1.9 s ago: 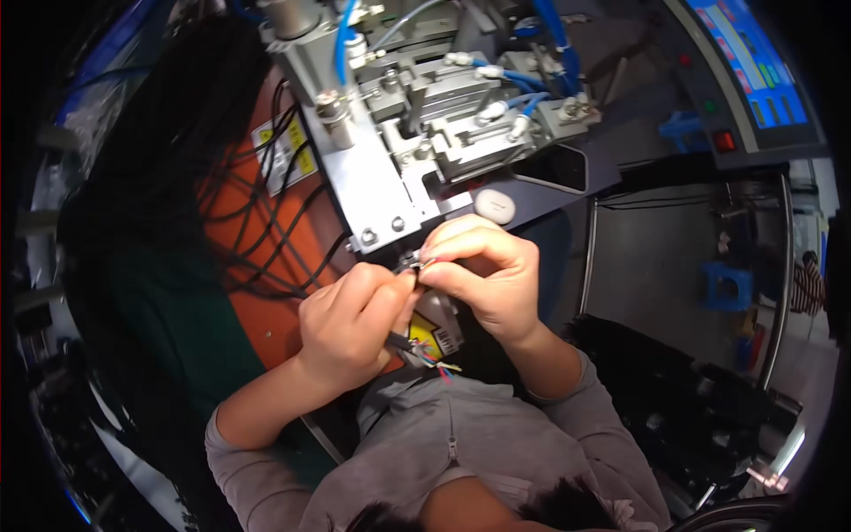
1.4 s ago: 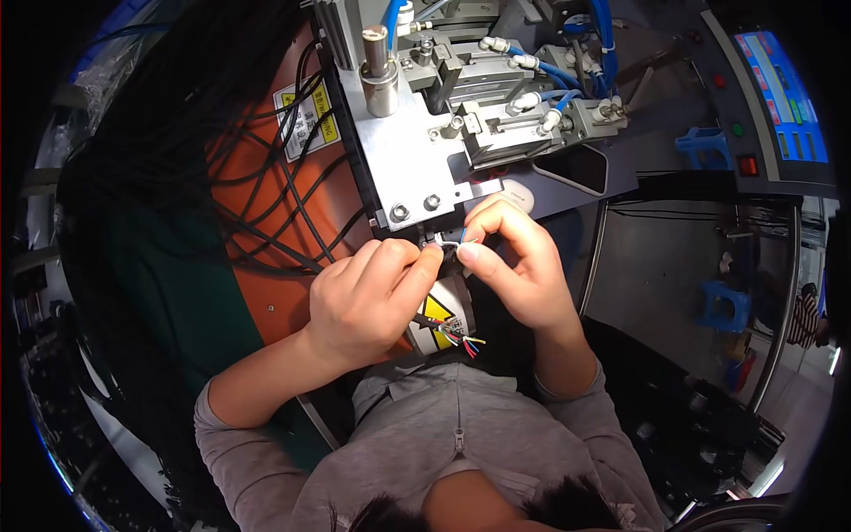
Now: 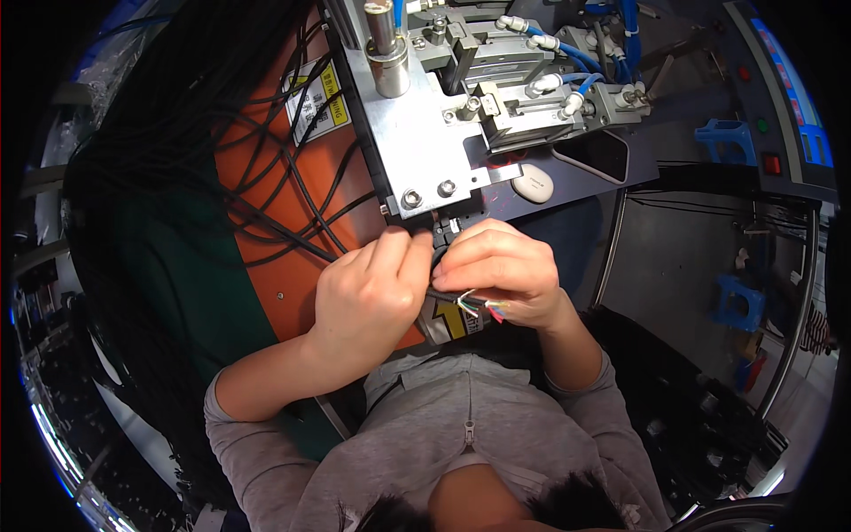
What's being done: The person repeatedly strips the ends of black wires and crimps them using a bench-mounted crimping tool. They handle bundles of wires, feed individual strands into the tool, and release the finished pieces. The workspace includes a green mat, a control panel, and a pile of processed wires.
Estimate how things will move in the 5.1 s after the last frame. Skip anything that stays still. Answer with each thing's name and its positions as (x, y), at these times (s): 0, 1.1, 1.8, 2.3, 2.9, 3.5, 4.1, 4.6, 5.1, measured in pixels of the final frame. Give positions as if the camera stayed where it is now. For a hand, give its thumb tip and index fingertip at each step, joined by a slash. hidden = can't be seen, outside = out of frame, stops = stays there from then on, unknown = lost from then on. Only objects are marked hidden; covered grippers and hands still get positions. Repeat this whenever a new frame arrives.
black cable with colored wire ends: (439, 291) (457, 257) (472, 240) (450, 230) (448, 228) (437, 222) hidden hidden hidden
black cable with colored wire ends: hidden (464, 326) (473, 324) (473, 308) (473, 308) (467, 279) hidden hidden (449, 250)
black cable with colored wire ends: hidden (432, 318) (441, 319) hidden hidden (435, 279) hidden hidden (416, 306)
left hand: (413, 261)/(420, 241) (441, 263)/(440, 244) (432, 265)/(460, 239) (424, 272)/(442, 235) (421, 270)/(441, 233) (402, 249)/(434, 226) (371, 237)/(369, 221) (395, 258)/(420, 231) (437, 263)/(432, 248)
right hand: (449, 298)/(443, 280) (459, 265)/(468, 250) (483, 240)/(489, 236) (469, 226)/(475, 229) (467, 229)/(476, 231) (453, 215)/(457, 213) (439, 266)/(434, 251) (448, 300)/(450, 287) (449, 256)/(460, 241)

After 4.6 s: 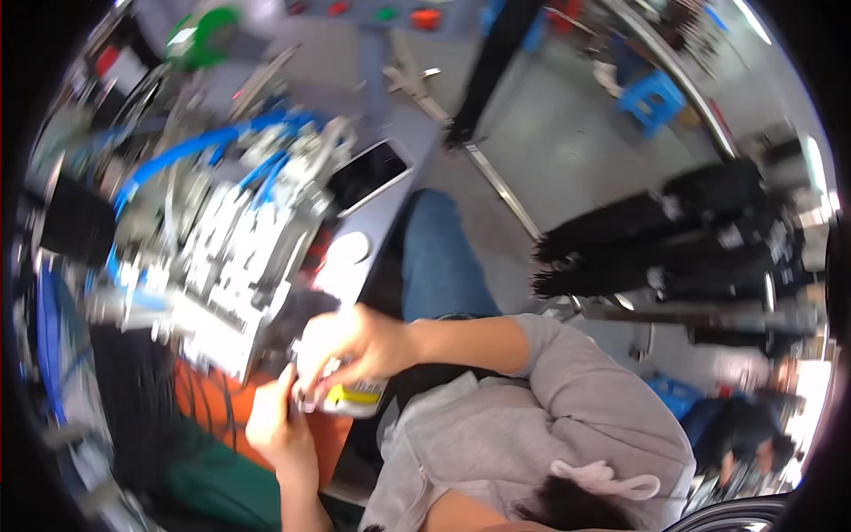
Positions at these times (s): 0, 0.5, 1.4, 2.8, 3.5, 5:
black cable with colored wire ends: hidden (290, 372) (306, 344) hidden hidden hidden
black cable with colored wire ends: hidden (315, 409) hidden (317, 367) (294, 360) (306, 346)
left hand: (297, 391)/(287, 368) (298, 381)/(280, 379) (324, 378)/(312, 350) (311, 383)/(292, 371) (300, 381)/(291, 377) (317, 373)/(306, 353)
right hand: (324, 394)/(311, 389) (292, 375)/(286, 364) (313, 332)/(312, 325) (316, 380)/(300, 364) (295, 360)/(292, 350) (316, 333)/(320, 331)

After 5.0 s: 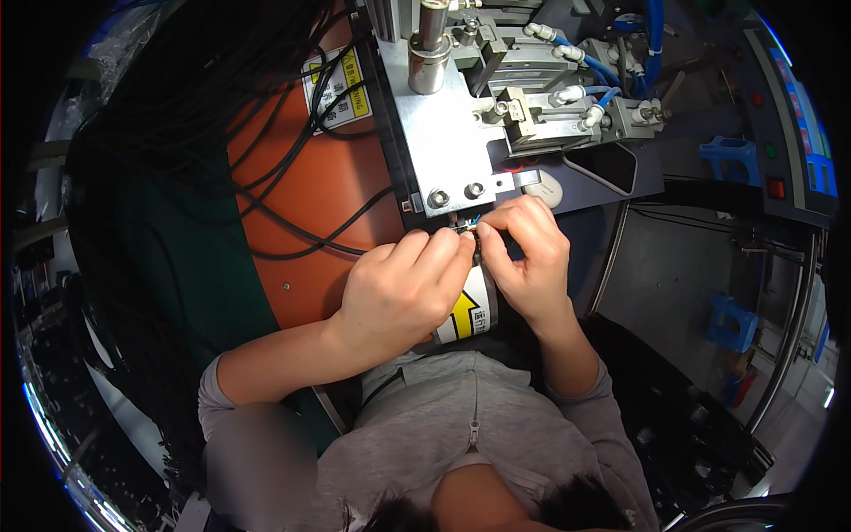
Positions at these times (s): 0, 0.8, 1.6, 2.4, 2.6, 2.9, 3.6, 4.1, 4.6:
black cable with colored wire ends: (467, 227) (464, 225) (365, 155) hidden hidden hidden hidden hidden hidden
left hand: (447, 261)/(465, 235) (447, 252)/(463, 232) (384, 224)/(377, 209) outside outside outside (57, 137)/(90, 73) (58, 139)/(91, 77) unknown
right hand: (484, 228)/(492, 231) (481, 224)/(486, 226) (519, 237)/(524, 241) (431, 312)/(442, 309) (444, 300)/(452, 295) (445, 292)/(452, 291) (470, 288)/(471, 286) (471, 287)/(472, 285) (445, 297)/(448, 292)

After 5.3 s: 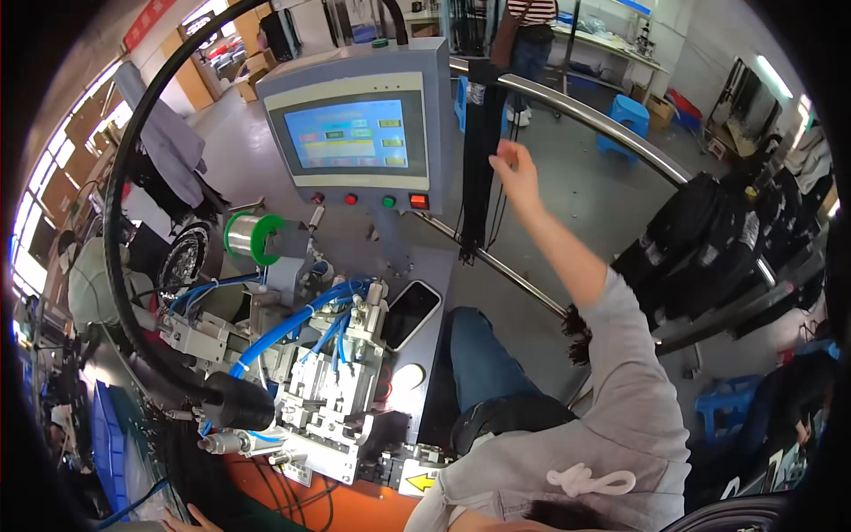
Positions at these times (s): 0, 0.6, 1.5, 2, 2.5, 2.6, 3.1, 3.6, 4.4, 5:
bundle of black cables with colored wire ends: (481, 140) (486, 125) (498, 138) (597, 164) hidden (817, 367) outside outside hidden outside
left hand: (192, 505)/(163, 513) outside (229, 523)/(210, 520) (235, 449)/(176, 450) unknown
right hand: (489, 157)/(500, 145) (480, 112)/(476, 107) (488, 107)/(493, 110) unknown

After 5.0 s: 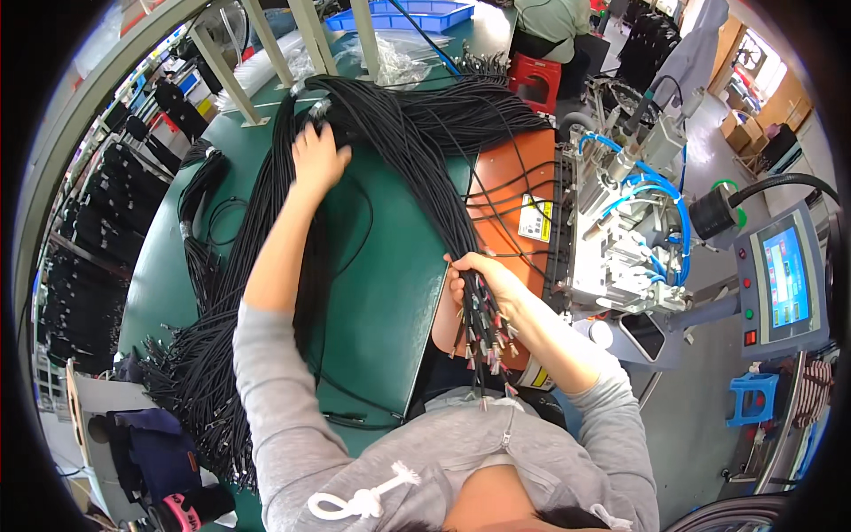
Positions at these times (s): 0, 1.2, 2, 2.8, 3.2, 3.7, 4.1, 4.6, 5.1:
bundle of black cables with colored wire ends: (432, 193) (410, 218) (445, 230) (496, 253) (516, 267) (513, 280) (521, 273) (508, 282) (503, 288)
black cable with colored wire ends: hidden hidden hidden hidden hidden (588, 332) (586, 315) stops
left hand: (346, 149)/(325, 125) (402, 181)/(407, 183) (426, 224)/(426, 221) (531, 313)/(551, 299) (548, 317)/(570, 299) (556, 344)/(570, 327) (565, 332)/(572, 316) (547, 339)/(569, 322) (550, 331)/(571, 325)
right hand: (454, 257)/(448, 258) (418, 233)/(438, 215) (466, 225)/(462, 225) (582, 334)/(571, 322) (547, 333)/(554, 317) (567, 350)/(579, 344) (571, 326)/(577, 318) (576, 335)/(582, 339) (578, 330)/(582, 328)

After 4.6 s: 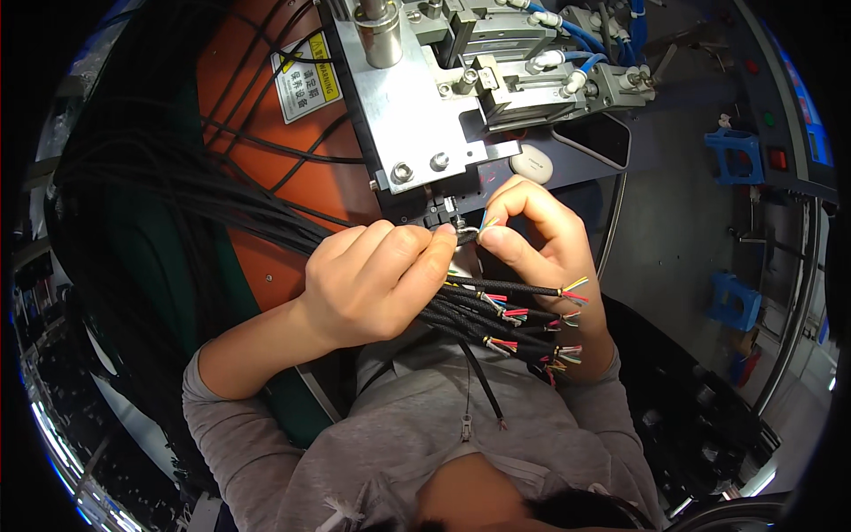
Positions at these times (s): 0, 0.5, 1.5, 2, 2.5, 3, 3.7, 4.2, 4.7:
bundle of black cables with colored wire ends: (299, 233) (308, 234) (305, 243) (301, 231) (301, 229) (282, 231) (282, 227) (286, 231) (296, 238)
black cable with colored wire ends: (463, 237) (458, 211) (442, 206) (441, 205) (352, 184) stops
black cable with colored wire ends: (545, 291) (539, 274) (528, 260) (533, 259) (534, 220) (451, 229) (443, 225) stops
left hand: (426, 266)/(447, 225) (428, 243)/(459, 217) (422, 236)/(445, 211) (410, 241)/(426, 213) (436, 246)/(454, 207) (439, 269)/(431, 232) (445, 259)/(426, 245) (436, 253)/(421, 246) (421, 245)/(419, 247)
right hand: (475, 237)/(490, 233) (480, 208)/(486, 201) (469, 200)/(472, 200) (463, 198)/(470, 193) (537, 231)/(550, 212) (455, 235)/(479, 190) (439, 228)/(466, 197) (453, 225)/(460, 215) (460, 220)/(472, 212)

